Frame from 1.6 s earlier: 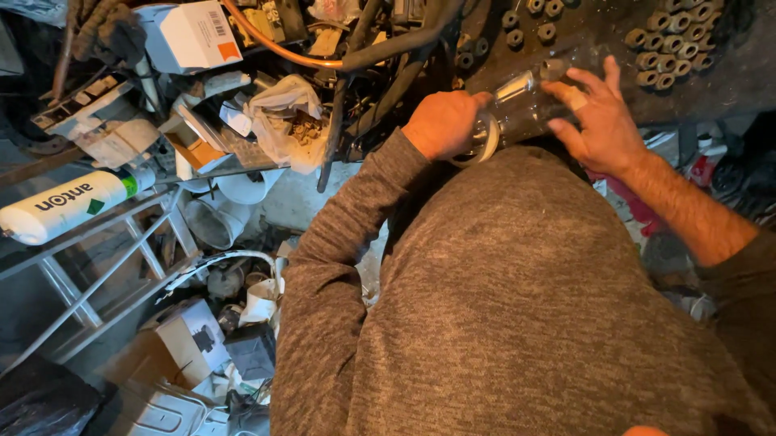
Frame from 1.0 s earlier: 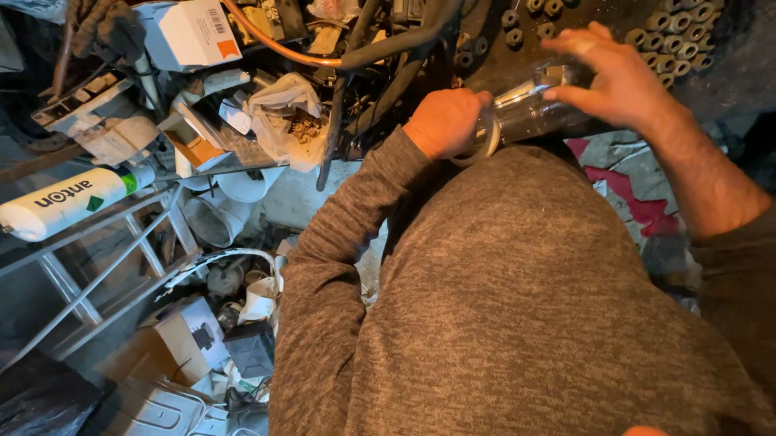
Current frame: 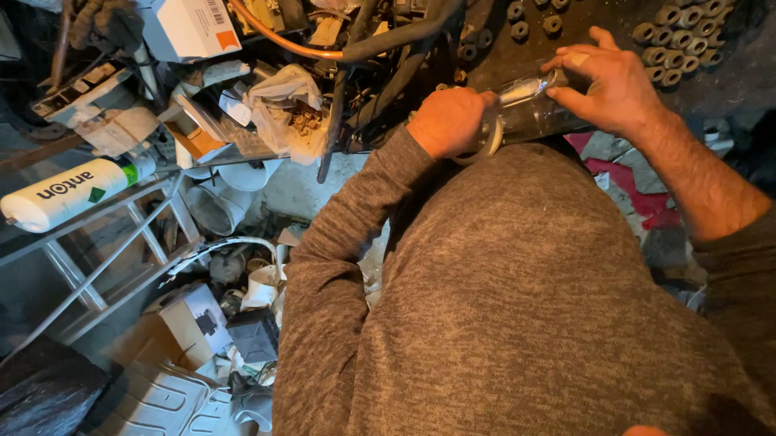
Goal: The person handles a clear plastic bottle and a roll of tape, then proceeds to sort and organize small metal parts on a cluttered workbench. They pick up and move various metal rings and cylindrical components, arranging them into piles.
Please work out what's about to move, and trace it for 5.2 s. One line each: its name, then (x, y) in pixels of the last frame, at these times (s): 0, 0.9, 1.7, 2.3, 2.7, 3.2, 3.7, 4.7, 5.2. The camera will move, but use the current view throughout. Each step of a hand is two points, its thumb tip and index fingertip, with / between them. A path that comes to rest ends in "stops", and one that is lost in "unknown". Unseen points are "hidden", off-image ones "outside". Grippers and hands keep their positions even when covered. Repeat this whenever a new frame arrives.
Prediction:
clear cut plastic bottle: (536, 104) (549, 100) (646, 49) (697, 44) (714, 67) (702, 39) (737, 35) (692, 67) (715, 59)
roll of tape: (484, 136) (478, 133) (448, 92) (472, 87) stops
left hand: (476, 123)/(486, 102) (476, 130)/(487, 100) (438, 87)/(438, 61) (506, 113)/(505, 78) (643, 107)/(673, 85) (697, 69)/(701, 64) (685, 87)/(700, 79) (647, 82)/(678, 65) (656, 104)/(664, 93)
right hand: (552, 97)/(551, 73) (604, 110)/(632, 93) (692, 106)/(684, 84) (708, 104)/(721, 88) (720, 107)/(729, 86) (725, 26)/(737, 12) unknown

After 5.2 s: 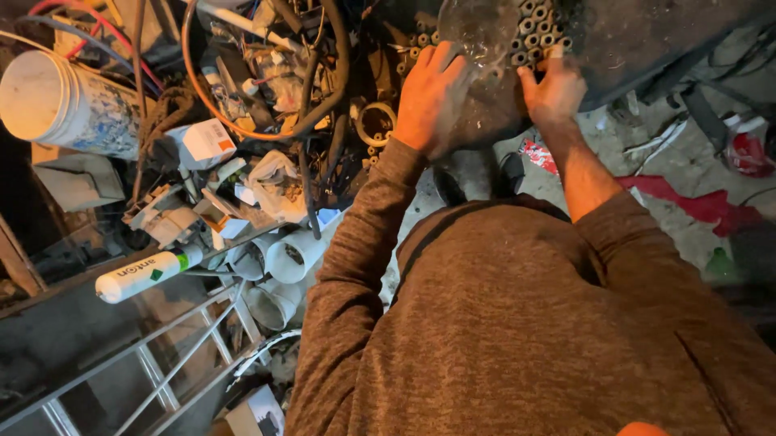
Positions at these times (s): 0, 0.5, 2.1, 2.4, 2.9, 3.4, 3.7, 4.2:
clear cut plastic bottle: (478, 34) (475, 31) (464, 35) (466, 37) (464, 42) (473, 38) (469, 41) (465, 46)
short metal bushing: hidden hidden hidden hidden (533, 66) (472, 22) hidden hidden
left hand: (467, 76)/(462, 66) (470, 75)/(467, 65) (456, 80)/(451, 67) (455, 78)/(455, 61) (453, 78)/(452, 62) (458, 72)/(459, 56) (448, 91)/(450, 76) (455, 89)/(455, 67)

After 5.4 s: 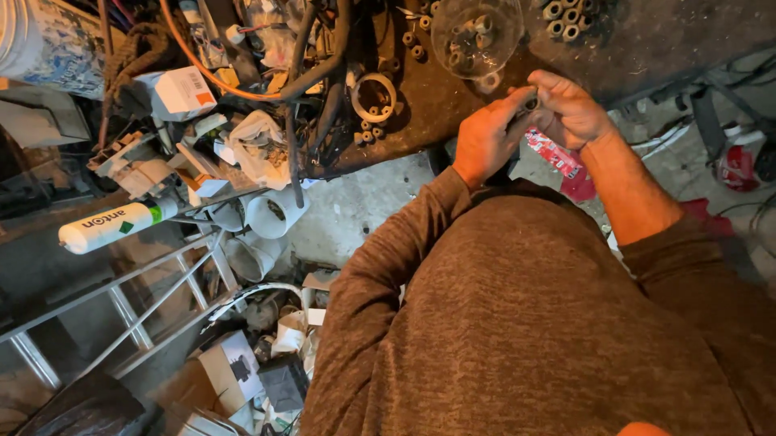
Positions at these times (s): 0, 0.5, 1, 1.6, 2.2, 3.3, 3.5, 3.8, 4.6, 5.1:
short metal bushing: (531, 103) (486, 114) (494, 121) (473, 125) (483, 106) hidden hidden hidden hidden hidden
left hand: (534, 119)/(530, 91) (496, 124)/(485, 105) (503, 134)/(492, 110) (484, 137)/(470, 116) (487, 122)/(472, 93) (583, 54)/(569, 15) (589, 37)/(567, 18) (583, 37)/(568, 19) (517, 53)/(504, 13) (487, 97)/(484, 71)
right hand: (547, 87)/(533, 77) (525, 48)/(517, 37) (527, 95)/(517, 95) (513, 102)/(503, 102) (515, 88)/(523, 85) (596, 3)/outside outside (705, 6)/outside (560, 19)/outside (607, 44)/(627, 13)

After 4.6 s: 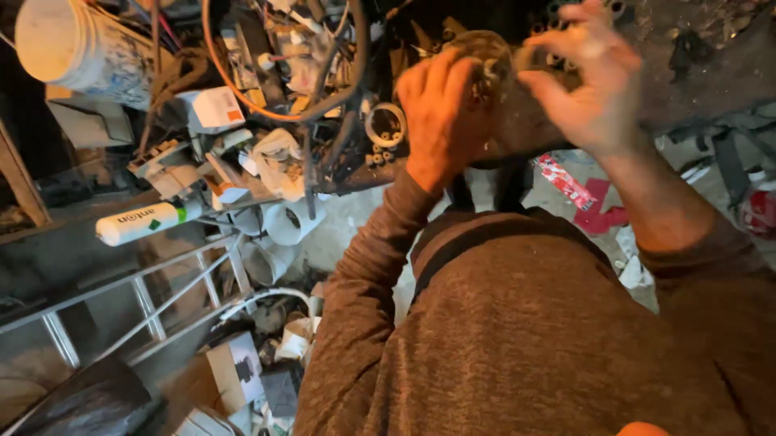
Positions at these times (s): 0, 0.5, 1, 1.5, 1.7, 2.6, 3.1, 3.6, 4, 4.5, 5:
bunch of metal bushings: hidden hidden hidden hidden hidden (563, 71) (593, 90) (468, 102) hidden hidden hidden
brass-colored metal bushing: hidden hidden hidden hidden hidden (624, 18) (618, 53) (500, 70) hidden hidden hidden
left hand: (497, 100)/(482, 68) (475, 135)/(472, 112) (592, 83)/(558, 19) (583, 53)/(561, 4) (583, 62)/(561, 7) (584, 76)/(549, 36) (619, 108)/(584, 53) (490, 117)/(461, 55) (463, 117)/(446, 72) (554, 127)/(532, 77) (567, 71)/(549, 16)
right hand: (537, 73)/(551, 45) (595, 91)/(614, 66) (594, 56)/outside (595, 42)/(612, 11) (601, 37)/(624, 9) (615, 33)/(651, 1) (622, 72)/(649, 40) (509, 79)/(523, 48) (504, 82)/(499, 59) (595, 79)/(614, 43) (581, 60)/(590, 27)

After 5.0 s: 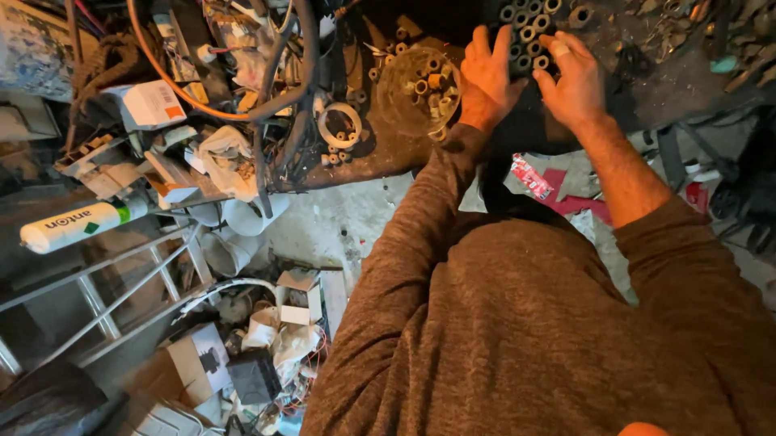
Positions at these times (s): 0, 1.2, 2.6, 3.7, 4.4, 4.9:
bunch of metal bushings: hidden hidden (521, 53) (461, 80) hidden hidden
left hand: (524, 81)/(508, 26) (507, 76)/(521, 38) (449, 155)/(454, 131) (514, 169)/(532, 145) (573, 130)/(595, 110) (541, 71)/(532, 52)
right hand: (537, 72)/(546, 41) (532, 78)/(532, 49) (522, 65)/(531, 58) (462, 81)/(459, 63) (604, 51)/(609, 29) (548, 54)/(550, 18)

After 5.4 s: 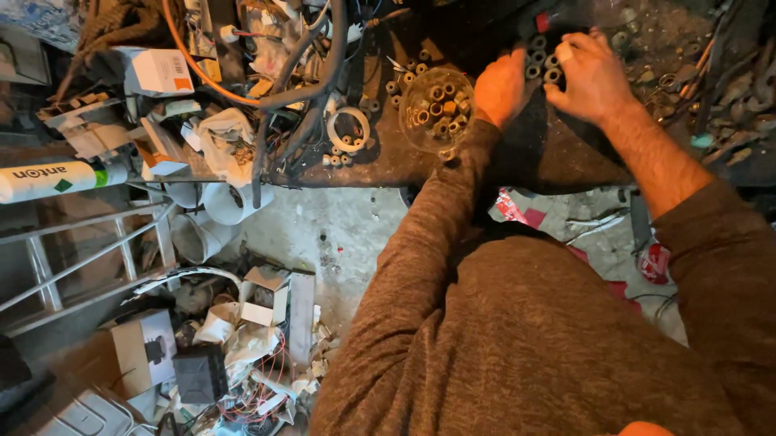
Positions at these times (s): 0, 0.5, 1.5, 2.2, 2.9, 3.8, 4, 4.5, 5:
clear cut plastic bottle: (438, 110) (438, 110) (438, 110) (438, 110) (438, 110) (448, 143) (363, 185) (175, 350) outside
row of metal bushings: (553, 69) (516, 94) hidden hidden hidden hidden hidden hidden hidden
pair of metal bushings: hidden hidden (536, 50) (461, 110) hidden hidden hidden hidden hidden
left hand: (539, 82)/(523, 48) (545, 152)/(535, 125) (379, 188)/(374, 171) (418, 180)/(381, 124) (391, 195)/(378, 160) (439, 172)/(414, 113) (392, 207)/(348, 153) (238, 359)/(195, 332) outside
right hand: (549, 89)/(562, 56) (512, 115)/(534, 70) (542, 73)/(538, 48) (461, 124)/(467, 103) (456, 160)/(471, 145) (436, 172)/(448, 115) (396, 201)/(383, 146) (230, 330)/(220, 321) outside

